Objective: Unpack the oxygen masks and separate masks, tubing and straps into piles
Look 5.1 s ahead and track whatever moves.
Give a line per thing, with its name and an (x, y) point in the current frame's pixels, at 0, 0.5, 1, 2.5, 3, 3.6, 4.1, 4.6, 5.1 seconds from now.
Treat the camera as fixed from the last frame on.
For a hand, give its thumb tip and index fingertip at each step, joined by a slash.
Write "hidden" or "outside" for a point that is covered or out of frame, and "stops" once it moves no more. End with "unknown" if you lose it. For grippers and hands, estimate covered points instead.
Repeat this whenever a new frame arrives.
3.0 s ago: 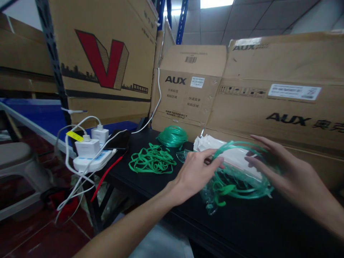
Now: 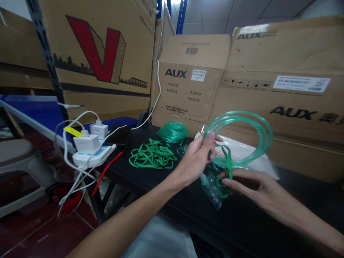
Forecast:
coil of green oxygen tubing: (238, 139) (185, 117) hidden hidden hidden hidden hidden hidden hidden
clear green oxygen mask: (213, 189) (223, 190) (228, 190) (234, 189) (241, 162) (243, 172) (242, 168) (244, 163) (245, 163)
green elastic strap: (227, 169) (249, 195) (262, 199) (275, 215) (257, 203) (253, 209) (244, 194) (244, 193) (240, 193)
left hand: (215, 131)/(222, 144) (175, 107)/(180, 113) unknown
right hand: (222, 184)/(225, 191) (223, 183)/(228, 192) (225, 183)/(226, 191) (234, 175)/(225, 166) (245, 167)/(239, 154) (242, 164)/(224, 166) (244, 164)/(229, 161) (249, 157)/(234, 158) (243, 164)/(236, 160)

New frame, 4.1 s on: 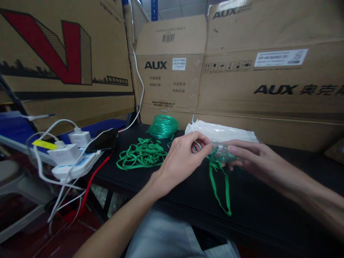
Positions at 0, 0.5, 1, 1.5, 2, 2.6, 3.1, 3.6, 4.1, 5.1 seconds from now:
clear green oxygen mask: (221, 154) (225, 149) (225, 149) (226, 150) (230, 146) (227, 146) (228, 145) (240, 135) (225, 152) (225, 151)
green elastic strap: (219, 183) (221, 182) (219, 182) (225, 188) (218, 169) (222, 175) (216, 170) (223, 163) (218, 171) (222, 191)
left hand: (211, 146)/(211, 147) (224, 162)/(225, 163) (213, 155)/(214, 158) (221, 160)/(219, 158) (208, 150)/(206, 151) (217, 153)/(217, 154) (220, 154)/(217, 161) (226, 167)/(223, 171) (215, 153)/(216, 153) (217, 156)/(217, 158)
right hand: (226, 150)/(215, 149) (231, 142)/(219, 145) (226, 150)/(221, 147) (226, 151)/(219, 148) (228, 144)/(224, 137) (228, 147)/(217, 140) (226, 152)/(221, 139) (236, 137)/(233, 130) (224, 156)/(217, 145) (225, 157)/(218, 143)

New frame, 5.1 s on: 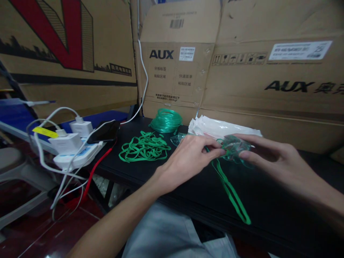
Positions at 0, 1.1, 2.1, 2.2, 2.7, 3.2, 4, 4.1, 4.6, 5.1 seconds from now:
clear green oxygen mask: (234, 148) (234, 148) (227, 149) (226, 150) (225, 155) (230, 153) (231, 157) (230, 157) (235, 160) (231, 151)
green elastic strap: (229, 188) (148, 138) hidden hidden hidden hidden hidden hidden hidden hidden
metal nose clip: hidden hidden (221, 146) (221, 148) (226, 150) (228, 145) (230, 149) (229, 151) (226, 153) (222, 153)
left hand: (225, 152)/(224, 154) (155, 123)/(155, 123) (221, 143)/(225, 147) (220, 146)/(226, 148) (225, 153)/(224, 150) (231, 151)/(227, 151) (232, 155)/(228, 154) (231, 155)/(227, 149) (229, 161)/(234, 146) (225, 157)/(230, 144)
right hand: (234, 154)/(227, 139) (227, 151)/(221, 140) (227, 150)/(217, 137) (226, 151)/(216, 137) (225, 152)/(215, 140) (228, 147)/(222, 140) (228, 149)/(217, 143) (227, 150)/(216, 142) (228, 151)/(217, 148) (228, 154)/(221, 146)

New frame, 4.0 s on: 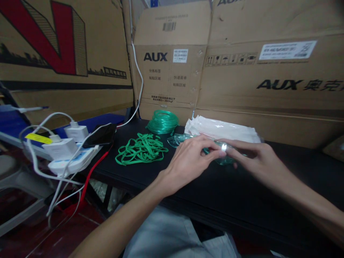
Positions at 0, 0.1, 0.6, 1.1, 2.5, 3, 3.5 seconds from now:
clear green oxygen mask: (225, 156) (224, 156) (228, 158) (224, 150) (266, 155) stops
metal nose clip: (224, 148) (223, 150) (220, 152) (216, 153) hidden hidden hidden
left hand: (225, 153)/(222, 153) (225, 154)/(221, 148) (223, 160)/(227, 145) (218, 156)/(223, 143) unknown
right hand: (221, 148)/(212, 142) (221, 149)/(211, 142) (221, 150)/(212, 148) (221, 153)/(215, 146) (264, 157)/(259, 147) (262, 158)/(254, 145) (261, 159)/(254, 147)

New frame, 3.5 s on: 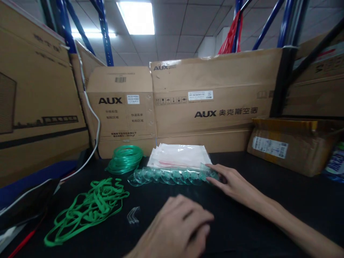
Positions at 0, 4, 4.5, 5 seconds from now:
clear green oxygen mask: (211, 173) (205, 179) stops

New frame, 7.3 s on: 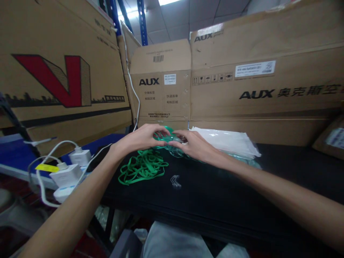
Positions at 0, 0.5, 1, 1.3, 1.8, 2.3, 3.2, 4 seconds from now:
clear green oxygen mask: (168, 138) (211, 168) (207, 173) (207, 174) (209, 175) (210, 179) (212, 174) (211, 173)
metal nose clip: hidden hidden (183, 185) (186, 184) (195, 170) (204, 175) (206, 166) (206, 165)
left hand: (167, 144)/(169, 137) (181, 188)/(177, 172) (183, 188)/(182, 178) (187, 188)/(188, 188) (196, 170)/(197, 172) (205, 179)/(206, 175) (210, 176)/(209, 165) (208, 170)/(207, 165)
right hand: (170, 143)/(171, 137) (214, 170)/(209, 161) (206, 172)/(206, 165) (208, 174)/(206, 166) (210, 176)/(206, 167) (207, 174)/(204, 177) (210, 170)/(206, 176) (211, 170)/(203, 171)

